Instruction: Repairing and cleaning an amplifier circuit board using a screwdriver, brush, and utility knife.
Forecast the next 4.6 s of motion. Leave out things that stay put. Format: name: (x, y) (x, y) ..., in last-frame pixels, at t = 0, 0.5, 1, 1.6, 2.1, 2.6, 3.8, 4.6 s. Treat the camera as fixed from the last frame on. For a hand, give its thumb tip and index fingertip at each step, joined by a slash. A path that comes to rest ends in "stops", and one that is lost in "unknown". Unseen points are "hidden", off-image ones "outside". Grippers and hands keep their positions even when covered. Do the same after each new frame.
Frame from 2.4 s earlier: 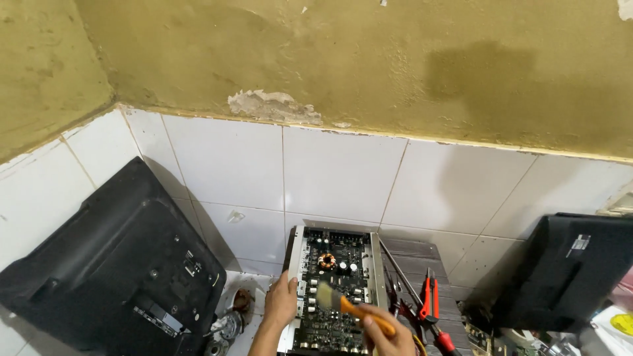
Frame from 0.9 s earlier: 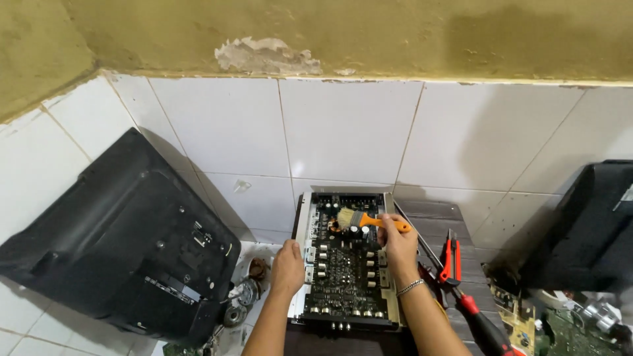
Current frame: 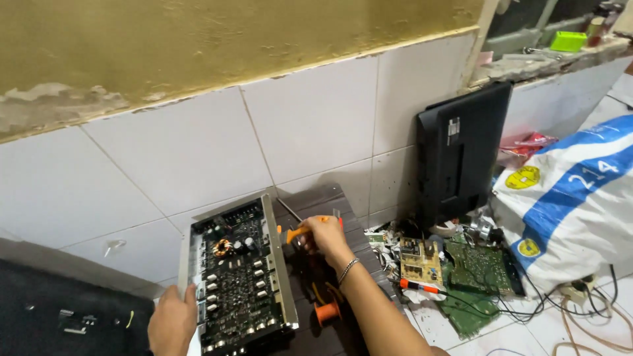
orange-handled paintbrush: (299, 231) (314, 235) (289, 206) (299, 239) (299, 322) outside hidden (289, 305)
right hand: (302, 225)/(300, 232) (315, 228)/(309, 233) (291, 205)/(286, 207) (308, 228)/(301, 236) (334, 294)/(325, 300) (299, 349)/(292, 347) unknown

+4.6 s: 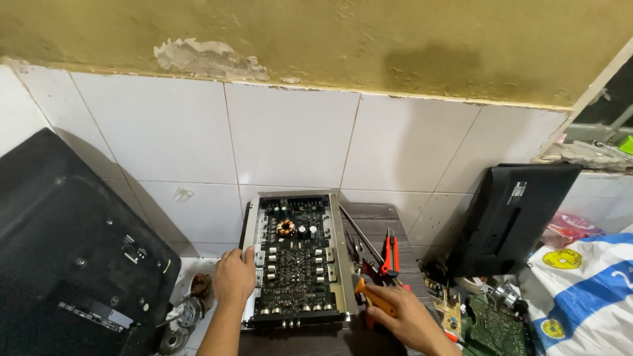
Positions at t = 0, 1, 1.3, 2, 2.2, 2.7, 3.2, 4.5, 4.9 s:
orange-handled paintbrush: (369, 295) (377, 279) (379, 291) stops
red utility knife: (391, 255) (391, 255) (391, 249) (380, 254) (382, 256) (376, 262) (369, 263) (367, 262) (359, 251)
left hand: (249, 246)/(246, 259) (242, 248)/(245, 259) (245, 248)/(243, 257) (253, 249)/(242, 259) (253, 248)/(243, 257) (342, 276)/(323, 243) (357, 288)/(339, 252) stops
right hand: (369, 305)/(365, 283) (386, 289)/(382, 282) (388, 252)/(397, 246) (374, 253)/(371, 253) (371, 254)/(372, 256) (375, 260)/(369, 247) (368, 265)/(364, 246) (364, 265)/(362, 247) (360, 254)/(358, 236)

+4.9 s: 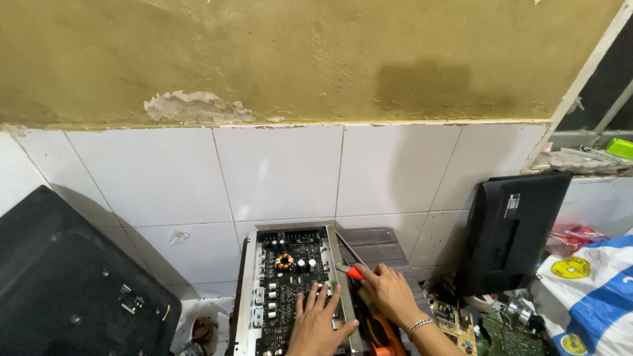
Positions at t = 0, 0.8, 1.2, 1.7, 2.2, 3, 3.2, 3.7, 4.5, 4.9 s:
orange-handled paintbrush: (381, 321) (381, 321) (381, 321) (381, 321) (381, 321) (381, 321) (381, 321) (381, 321) (366, 300) (366, 277)
red utility knife: (362, 278) (359, 269) (355, 255) (356, 255) (360, 236) (401, 282) (396, 275) (382, 268) (351, 248) (351, 248)
left hand: (358, 318)/(339, 283) (357, 318)/(337, 283) (358, 318)/(339, 283) (358, 317)/(337, 284) (336, 304)/(333, 289) (342, 339)/(334, 315) outside/(318, 347) (280, 343)/(278, 329) (292, 341)/(284, 332) (292, 340)/(286, 335)
right hand: (362, 282)/(359, 263) (359, 271)/(355, 254) (359, 260)/(351, 245) (352, 260)/(349, 245) (362, 244)/(359, 238) (385, 276)/(395, 274) (386, 277)/(397, 276) (385, 276)/(397, 268) (373, 328)/(374, 303) (373, 288)/(375, 288)

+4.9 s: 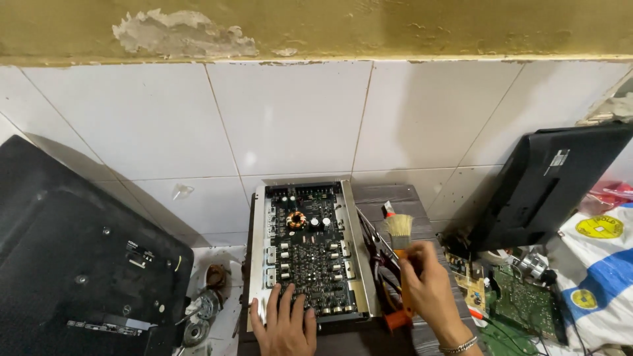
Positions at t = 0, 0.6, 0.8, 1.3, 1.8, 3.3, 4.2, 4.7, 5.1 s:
orange-handled paintbrush: (403, 259) (346, 245) (341, 199) (328, 191) (276, 214) (410, 299) (386, 264) stops
orange solder spool: (398, 320) (398, 320) hidden hidden hidden (399, 322) (396, 337) (388, 327) (390, 334)
right hand: (401, 260)/(402, 259) (344, 239)/(341, 231) (337, 196)/(342, 197) (318, 194)/(322, 190) (266, 215)/(266, 217) (407, 316)/(412, 299) (390, 345)/(387, 318) (380, 335)/(389, 305) (407, 320)/(400, 305)

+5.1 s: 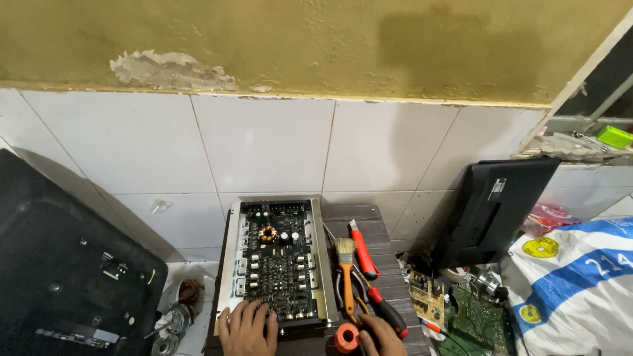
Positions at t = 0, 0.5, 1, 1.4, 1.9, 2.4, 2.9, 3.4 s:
red utility knife: (363, 251) (361, 257) (376, 235) (344, 271) (320, 269) (301, 287) stops
left hand: (274, 315)/(267, 310) (273, 316)/(267, 312) (273, 318)/(267, 305) (236, 314)/(229, 300) (231, 315)/(215, 300) stops
right hand: (363, 330)/(358, 316) (364, 262)/(369, 247) (384, 245)/(373, 232) (349, 280)/(340, 247) (307, 272)/(304, 259) (283, 300)/(278, 290) stops

